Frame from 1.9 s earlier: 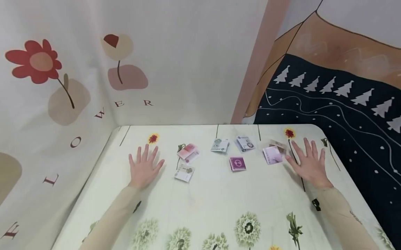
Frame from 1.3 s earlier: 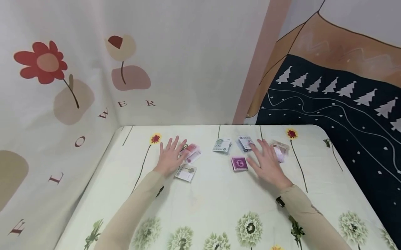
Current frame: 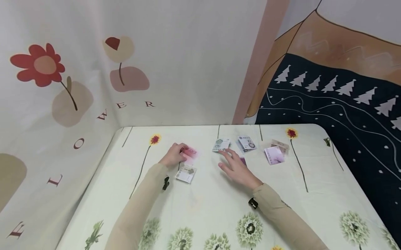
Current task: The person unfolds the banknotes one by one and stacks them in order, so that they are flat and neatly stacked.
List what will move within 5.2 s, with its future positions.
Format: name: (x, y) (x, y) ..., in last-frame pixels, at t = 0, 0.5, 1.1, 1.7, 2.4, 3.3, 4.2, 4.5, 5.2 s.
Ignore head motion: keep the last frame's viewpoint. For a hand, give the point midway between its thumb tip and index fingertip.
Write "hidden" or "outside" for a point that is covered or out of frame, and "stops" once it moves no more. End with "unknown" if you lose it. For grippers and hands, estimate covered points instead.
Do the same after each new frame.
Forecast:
pink 100-yuan banknote: (189, 154) (187, 155) (193, 150) (207, 156) (214, 164) (217, 168) (218, 169) (220, 169) (222, 172)
left hand: (182, 153) (178, 152) (182, 145) (195, 152) (204, 165) (210, 163) (202, 161) (203, 163) (203, 168)
right hand: (214, 158) (213, 162) (208, 159) (209, 156) (216, 162) (214, 167) (226, 166) (229, 167) (231, 170)

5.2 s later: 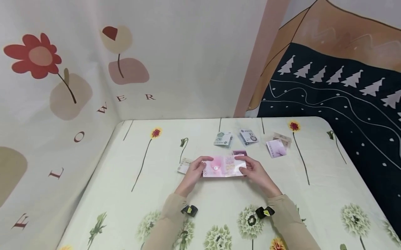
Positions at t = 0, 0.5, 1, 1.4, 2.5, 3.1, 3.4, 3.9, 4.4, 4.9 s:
pink 100-yuan banknote: (224, 166) (225, 168) (225, 169) (223, 175) (219, 185) stops
left hand: (204, 162) (204, 167) (203, 168) (201, 173) (197, 183) (197, 184) (198, 183) (198, 180) (200, 177) (202, 161)
right hand: (233, 164) (234, 165) (234, 167) (232, 171) (228, 182) (228, 183) (227, 183) (224, 170) (220, 146) (221, 136)

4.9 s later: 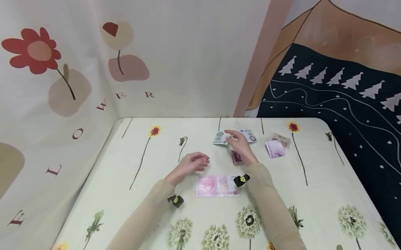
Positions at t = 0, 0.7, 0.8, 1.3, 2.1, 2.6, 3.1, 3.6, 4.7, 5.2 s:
green 50-yuan banknote: (221, 138) (222, 140) (222, 140) (220, 141) (222, 145) (216, 144) (217, 145) (217, 150) (220, 160) (216, 154)
left hand: (201, 160) (201, 141) (201, 139) (206, 137) (211, 142) (203, 145) (206, 149) (206, 145) (208, 155) (202, 153)
right hand: (221, 135) (223, 140) (224, 141) (222, 141) (222, 145) (220, 142) (219, 143) (219, 145) stops

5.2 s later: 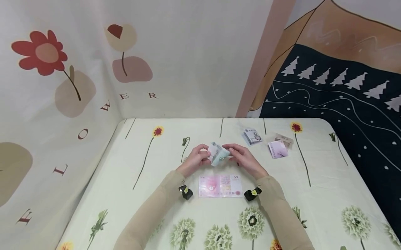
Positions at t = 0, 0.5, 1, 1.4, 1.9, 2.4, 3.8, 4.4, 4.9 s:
green 50-yuan banknote: (218, 154) (219, 151) (221, 153) (221, 156) (220, 158) (218, 160) (218, 171) (220, 178) (220, 183)
left hand: (205, 153) (200, 152) (199, 154) (199, 156) (198, 158) (197, 160) (196, 170) (197, 176) (197, 181)
right hand: (221, 147) (227, 143) (229, 147) (230, 152) (230, 156) (229, 158) (230, 168) (230, 175) (231, 181)

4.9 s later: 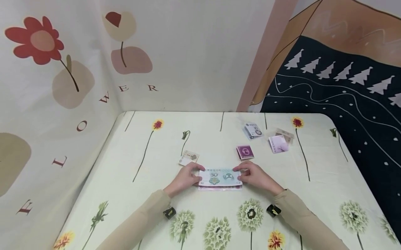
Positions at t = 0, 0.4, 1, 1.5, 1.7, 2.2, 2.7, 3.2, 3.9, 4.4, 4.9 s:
left hand: (197, 176) (197, 177) (198, 176) (197, 178) (198, 178) (199, 170) (205, 164) (218, 162) (233, 156) (245, 159) (248, 162)
right hand: (231, 175) (230, 177) (231, 177) (230, 178) (231, 178) (236, 173) (252, 165) (275, 150) (291, 135) (285, 132) (286, 135)

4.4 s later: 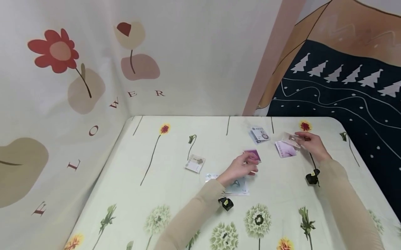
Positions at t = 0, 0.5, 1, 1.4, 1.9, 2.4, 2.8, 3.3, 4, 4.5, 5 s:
brown 20-yuan banknote: (291, 140) (292, 140) (295, 144) (300, 146) (305, 149) (299, 156) (301, 160) (300, 160) (276, 162) (268, 167) (263, 170)
left hand: (252, 163) (254, 166) (256, 169) (259, 170) (278, 164) (285, 159) (288, 160) (287, 157) (265, 158) (259, 162) (252, 164)
right hand: (292, 136) (293, 139) (295, 143) (303, 143) (308, 149) (303, 154) (305, 159) (303, 159) (276, 160) (263, 158) (262, 158)

